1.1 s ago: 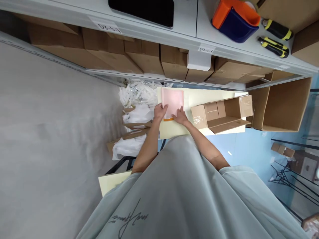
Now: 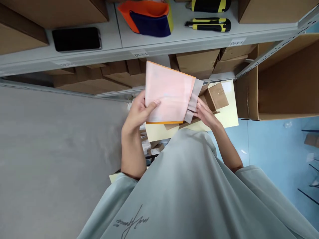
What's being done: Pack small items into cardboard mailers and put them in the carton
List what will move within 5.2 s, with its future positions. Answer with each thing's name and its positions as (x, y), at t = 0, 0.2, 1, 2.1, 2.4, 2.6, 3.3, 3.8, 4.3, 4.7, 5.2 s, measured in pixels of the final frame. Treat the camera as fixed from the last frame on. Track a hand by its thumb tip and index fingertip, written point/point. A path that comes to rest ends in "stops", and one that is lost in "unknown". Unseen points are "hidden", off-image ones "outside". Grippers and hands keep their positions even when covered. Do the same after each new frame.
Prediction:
small cardboard mailer box: (208, 103) (198, 111) (191, 106) (192, 112) (192, 113) (191, 115) (191, 112) (192, 112) (187, 108) (186, 107) (183, 109)
pink packet with orange edge: (170, 94) (188, 91) (199, 105) (195, 113) (191, 113) (191, 113) (191, 113) hidden hidden hidden hidden
orange and blue tape dispenser: (147, 18) (147, 18) (147, 18) (147, 18) (147, 18) (147, 18) (147, 18) (147, 18) (147, 18) (147, 18) (138, 6)
left hand: (160, 100)/(157, 92) (178, 100)/(170, 96) (191, 109)/(190, 107) (190, 115)/(195, 108) (172, 117)/(163, 105) (174, 129)/(160, 116) (188, 133)/(183, 120) (178, 113)/(177, 109) (172, 108)/(172, 105) (170, 108)/(171, 104) (145, 41)/(152, 32)
right hand: (196, 100)/(187, 94) (204, 103)/(196, 94) (213, 116)/(209, 111) (208, 124)/(206, 124) (218, 114)/(224, 109) (211, 118)/(215, 112) (206, 90)/(206, 90) (205, 111)/(206, 107) (204, 104)/(202, 104) (203, 102)/(204, 102) (150, 14)/outside

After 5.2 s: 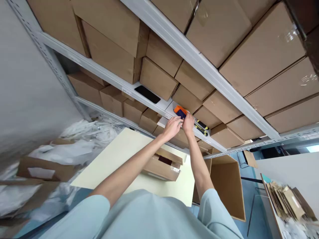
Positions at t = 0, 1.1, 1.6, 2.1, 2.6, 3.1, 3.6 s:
orange and blue tape dispenser: (181, 113) (168, 162) (160, 175) (163, 182) (178, 168) (173, 163) (170, 161)
left hand: (180, 123)/(183, 122) (156, 174)/(157, 171) (160, 164)/(160, 160) (160, 167)/(156, 168) (153, 157)/(150, 160) (151, 156)/(149, 158) (149, 155)/(146, 157)
right hand: (185, 118)/(186, 114) (159, 169)/(156, 166) (155, 187)/(157, 177) (160, 195)/(160, 193) (178, 176)/(181, 176) (173, 168)/(177, 169) (168, 166)/(173, 168)

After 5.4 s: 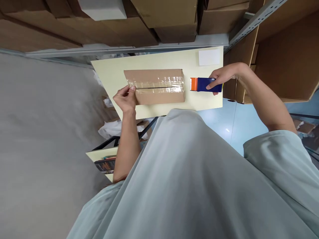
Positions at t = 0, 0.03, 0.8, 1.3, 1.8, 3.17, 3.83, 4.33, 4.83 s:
small cardboard mailer box: (156, 86) (156, 86) (156, 87) (149, 92) (149, 92) (152, 89) (146, 75) (156, 84) (155, 84)
orange and blue tape dispenser: (205, 84) (205, 84) (197, 87) (195, 67) hidden hidden outside hidden hidden
left hand: (133, 88)/(131, 84) (133, 88)/(131, 85) (133, 87)/(131, 85) (130, 88)/(121, 79) unknown
right hand: (202, 89)/(215, 92) (202, 90)/(214, 91) (192, 93)/(198, 91) (193, 79)/(199, 70) unknown

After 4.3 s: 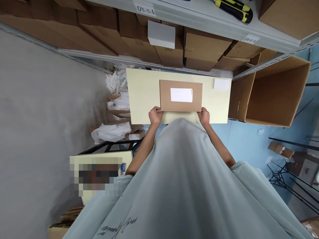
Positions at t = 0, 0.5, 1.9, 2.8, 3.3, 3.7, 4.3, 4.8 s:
right hand: (198, 111)/(199, 112) (203, 104)/(201, 103) (200, 104)/(198, 102) stops

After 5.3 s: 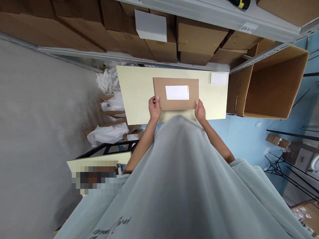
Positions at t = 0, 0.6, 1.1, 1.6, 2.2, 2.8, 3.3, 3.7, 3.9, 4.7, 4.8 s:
small cardboard mailer box: (176, 94) (176, 94) (176, 93) (167, 90) (164, 88) stops
orange and blue tape dispenser: hidden hidden hidden outside outside (173, 88) (196, 104) (201, 115) (201, 117) (206, 100) (204, 100)
left hand: (157, 95)/(158, 98) (157, 95)/(158, 98) (151, 99)/(157, 101) (147, 93)/(144, 93) (125, 31)/(134, 26) (165, 104)/(161, 100) (186, 105)/(181, 100) (199, 113)/(195, 114) (196, 116)/(194, 117) (177, 103)/(176, 104) (175, 101)/(176, 103)
right hand: (197, 101)/(195, 98) (197, 101)/(195, 98) (197, 103)/(197, 100) (183, 101)/(188, 91) outside (162, 99)/(167, 90) (195, 113)/(191, 107) (206, 123)/(203, 118) (206, 124)/(204, 119) (206, 108)/(207, 101) (205, 107)/(205, 100)

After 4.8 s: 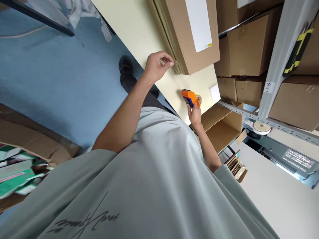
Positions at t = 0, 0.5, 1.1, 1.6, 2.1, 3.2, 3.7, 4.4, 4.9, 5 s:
small cardboard mailer box: (187, 33) (187, 33) (191, 21) (191, 29) (185, 31) (176, 29) (170, 26) (177, 29) (182, 39) (182, 39)
orange and blue tape dispenser: (191, 98) (188, 97) (179, 95) (198, 104) (191, 79) hidden (176, 78) (173, 100) (187, 86) (187, 84)
left hand: (174, 61)/(170, 63) (174, 50)/(169, 49) (184, 60)/(175, 47) (177, 60)/(167, 49) (167, 52)/(157, 40) (164, 25)/outside (179, 10)/outside (186, 61)/(183, 49) (177, 80)/(182, 57) (179, 82)/(181, 58)
right hand: (187, 103)/(191, 100) (185, 102)/(188, 101) (177, 101)/(179, 100) (197, 108)/(198, 107) (196, 87)/(191, 84) unknown

